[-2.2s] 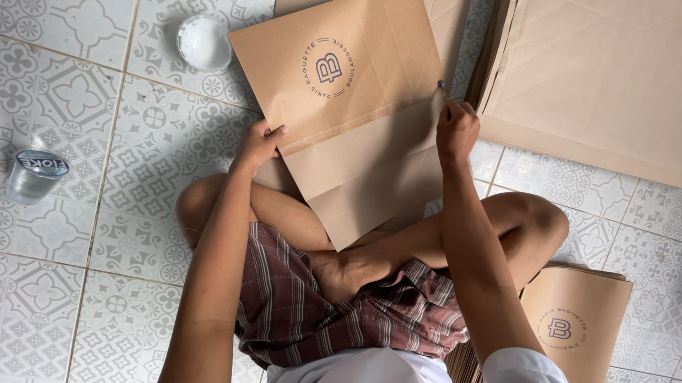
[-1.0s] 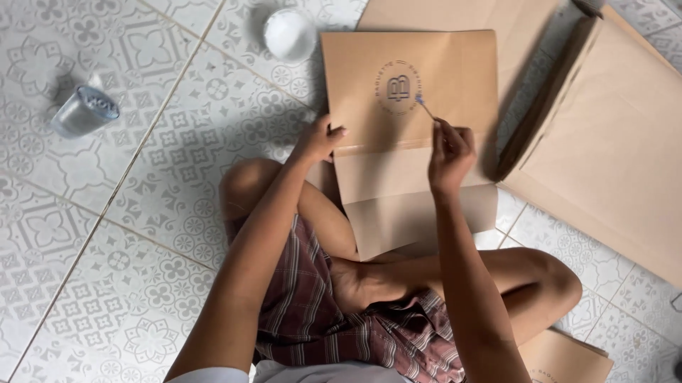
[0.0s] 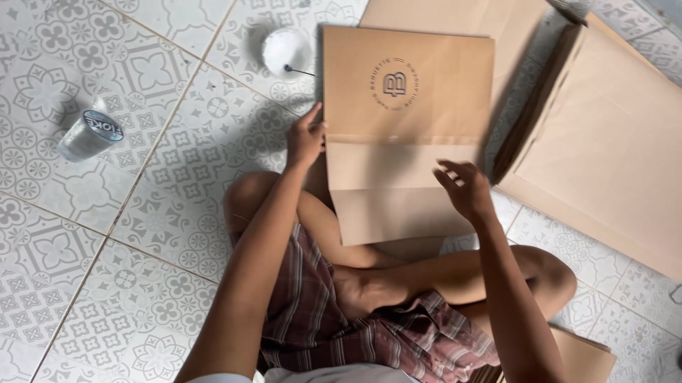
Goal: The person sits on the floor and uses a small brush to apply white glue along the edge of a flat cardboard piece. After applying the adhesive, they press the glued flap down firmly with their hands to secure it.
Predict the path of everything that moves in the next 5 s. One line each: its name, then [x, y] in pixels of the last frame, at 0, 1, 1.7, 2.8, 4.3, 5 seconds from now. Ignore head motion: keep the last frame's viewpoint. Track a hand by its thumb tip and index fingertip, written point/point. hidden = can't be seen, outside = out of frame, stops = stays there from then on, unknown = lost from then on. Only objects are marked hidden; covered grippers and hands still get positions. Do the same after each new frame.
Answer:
brown Paris Baguette paper bag: [405, 130] [404, 130] [415, 124] [424, 104] stops
left hand: [325, 124]/[320, 105] [307, 137]/[321, 118] [308, 154]/[319, 148] [397, 149]/[406, 120] [334, 110]/[328, 100] [330, 107]/[327, 100]
right hand: [437, 171]/[440, 160] [463, 222]/[464, 208] [466, 210]/[476, 208] [416, 164]/[439, 127] [424, 153]/[444, 134] [431, 147]/[445, 134]

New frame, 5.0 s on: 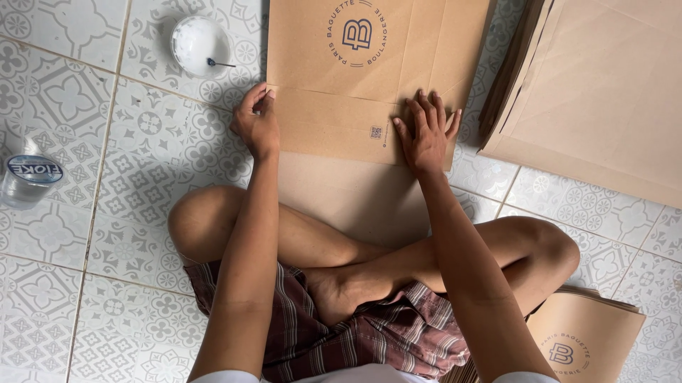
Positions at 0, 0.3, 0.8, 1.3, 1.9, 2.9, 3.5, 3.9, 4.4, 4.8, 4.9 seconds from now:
left hand: [272, 93]/[266, 86] [271, 92]/[264, 83] [267, 90]/[261, 82] [264, 90]/[261, 83] [265, 92]/[262, 85] [262, 94]/[260, 87] [261, 95]/[260, 89] [261, 95]/[260, 89] [266, 93]/[259, 88] [266, 94]/[263, 86] [301, 95]/[302, 82]
right hand: [394, 118]/[409, 99] [397, 120]/[426, 98] [450, 122]/[466, 111] [456, 113]/[459, 115] [451, 116]/[469, 111] [300, 136]/[293, 103] [374, 136]/[369, 105] [412, 117]/[421, 84] [426, 109]/[443, 80] stops

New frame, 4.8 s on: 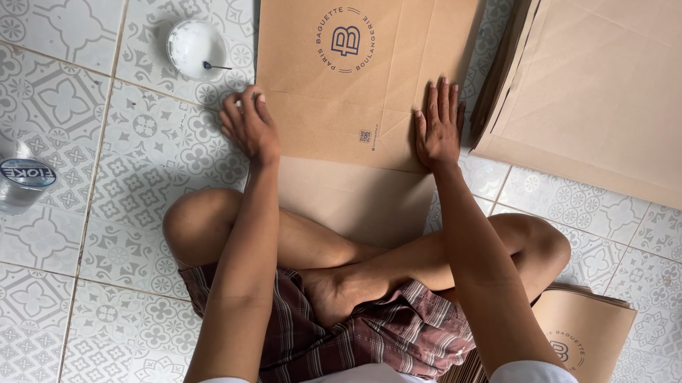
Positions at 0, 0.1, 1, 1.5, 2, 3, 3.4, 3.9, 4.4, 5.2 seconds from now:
brown Paris Baguette paper bag: [361, 70] [361, 70] [358, 74] [358, 73] [356, 78] [362, 74] [361, 75] [367, 96] [365, 103] [365, 96]
left hand: [260, 95]/[257, 88] [295, 96]/[295, 84] [277, 124]/[251, 85] [280, 125]/[265, 87] [277, 126]/[264, 87] [271, 113]/[239, 85] [274, 143]/[251, 119] [281, 157]/[263, 126] [313, 154]/[292, 125] [275, 137]/[259, 121]
right hand: [416, 110]/[432, 82] [416, 110]/[431, 82] [417, 113]/[431, 83] [350, 111]/[360, 83] [304, 127]/[310, 96] [437, 146]/[456, 129] [428, 173]/[448, 157] [437, 178]/[460, 163] [398, 195]/[414, 157] [435, 170]/[453, 162]

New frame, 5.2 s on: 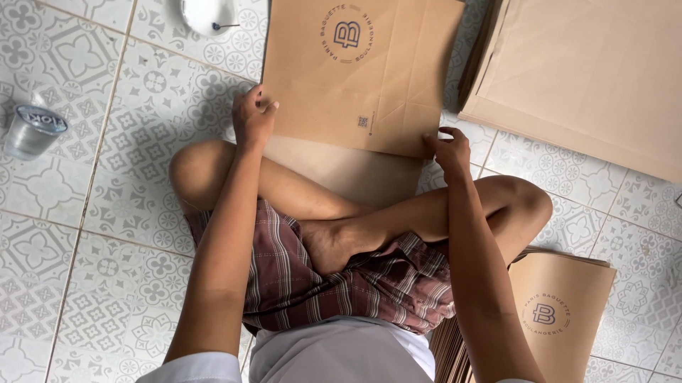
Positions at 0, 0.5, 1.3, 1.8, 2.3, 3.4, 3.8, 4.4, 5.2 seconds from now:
brown Paris Baguette paper bag: [360, 64] [354, 53] [338, 54] [339, 55] [353, 52] [340, 52] [355, 70] [378, 47] [382, 46]
left hand: [276, 103]/[261, 88] [278, 95]/[278, 100] [337, 123]/[343, 135] [338, 122]/[345, 134] [285, 116]/[294, 124] [322, 118]/[306, 116] [328, 131]/[315, 125] [312, 114]/[307, 105] [288, 67]/[287, 74]
right hand: [425, 134]/[441, 129] [435, 111]/[434, 113] [372, 131]/[368, 135] [421, 130]/[418, 135] [432, 134]/[429, 133] [395, 146]/[400, 147] [420, 94]/[420, 95] [460, 91]/[470, 64] [423, 153]/[434, 150]

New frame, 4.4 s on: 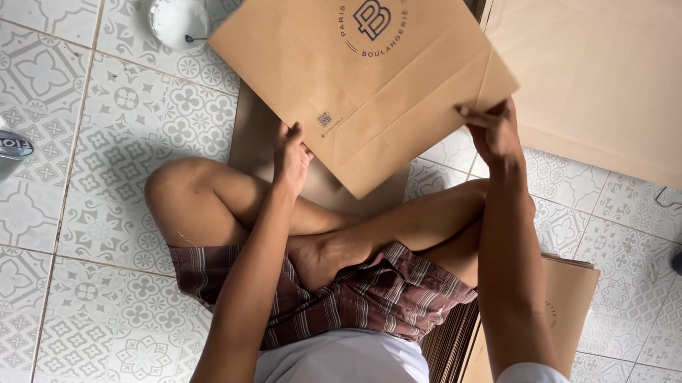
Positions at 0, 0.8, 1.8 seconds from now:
left hand: [299, 125]/[293, 115] [271, 80]/[271, 87] [266, 78]/[274, 66]
right hand: [449, 105]/[458, 78] [413, 163]/[423, 159] [446, 136]/[449, 132]

